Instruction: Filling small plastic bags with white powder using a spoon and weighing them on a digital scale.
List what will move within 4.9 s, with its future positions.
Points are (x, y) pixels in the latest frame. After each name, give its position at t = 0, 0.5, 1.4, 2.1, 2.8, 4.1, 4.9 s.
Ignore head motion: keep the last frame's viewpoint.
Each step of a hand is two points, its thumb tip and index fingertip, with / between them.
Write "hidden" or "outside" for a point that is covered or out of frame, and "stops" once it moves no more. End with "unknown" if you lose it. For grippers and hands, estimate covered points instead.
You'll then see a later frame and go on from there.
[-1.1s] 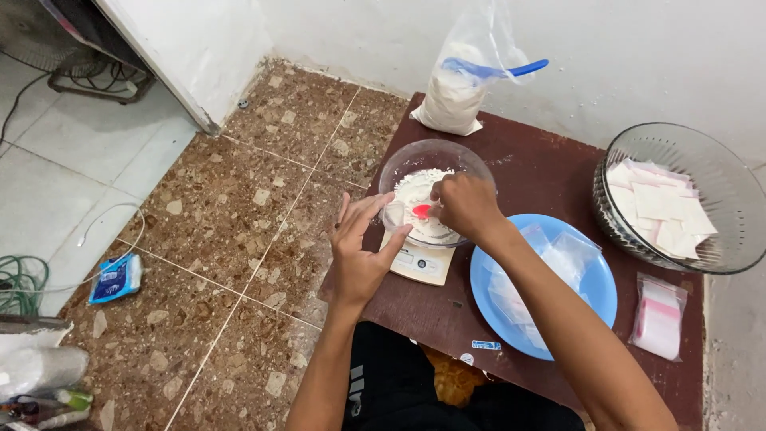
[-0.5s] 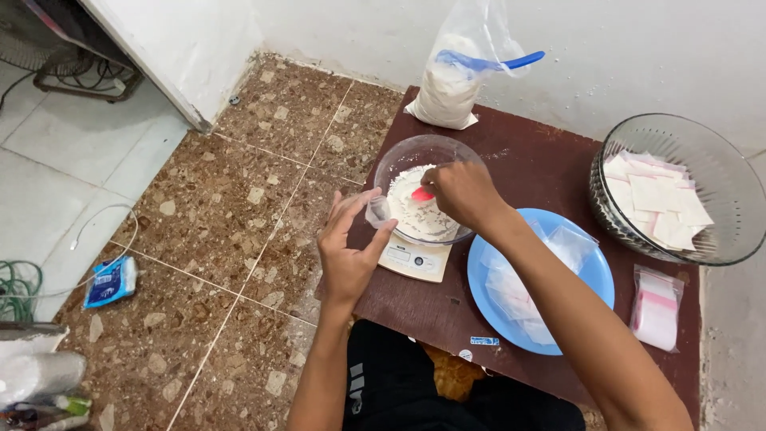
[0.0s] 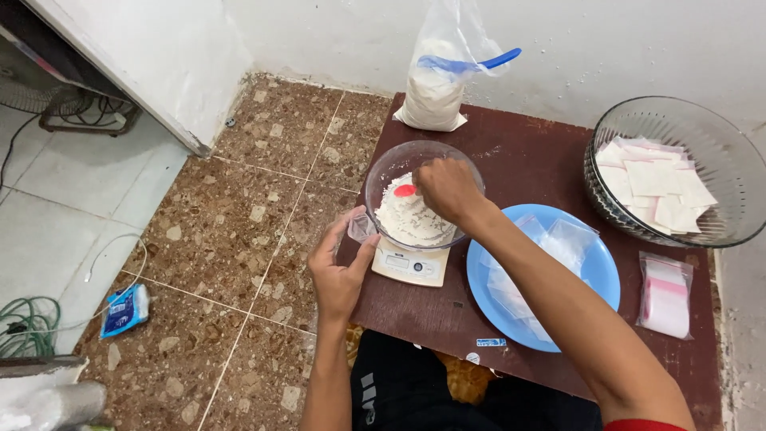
small red plastic spoon: (406, 190) (407, 225) (444, 184) (424, 218) (437, 213) (402, 211) (435, 233)
small clear zip bag: (361, 227) (361, 228) (367, 233) (362, 233) (360, 234) (393, 221) (352, 223)
left hand: (377, 240)/(359, 214) (378, 242)/(361, 215) (385, 247)/(365, 220) (378, 245)/(358, 216) (379, 248)/(358, 220) (415, 224)/(392, 198) (370, 231)/(343, 203)
right hand: (427, 186)/(428, 188) (428, 215)/(422, 218) (469, 192)/(468, 191) (445, 214)/(444, 214) (460, 211)/(459, 205) (421, 211)/(417, 216) (450, 227)/(452, 222)

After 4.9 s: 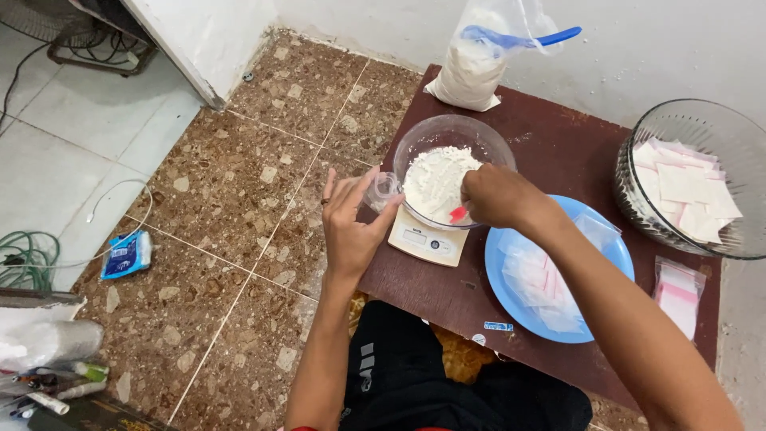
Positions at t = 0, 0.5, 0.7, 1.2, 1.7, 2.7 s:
small red plastic spoon: (458, 213) (440, 190) (455, 181) (421, 194) (418, 183) (438, 189)
small clear zip bag: (383, 190) (379, 192) (382, 192) (379, 192) (381, 194) (408, 195)
left hand: (400, 201)/(377, 169) (397, 202)/(374, 170) (397, 201)/(375, 171) (396, 203)/(374, 172) (398, 206)/(375, 174) (427, 206)/(409, 175)
right hand: (475, 209)/(477, 204) (455, 195)/(453, 193) (468, 191)/(467, 185) (437, 199)/(433, 194) (436, 192)/(427, 185) (450, 193)/(446, 198)

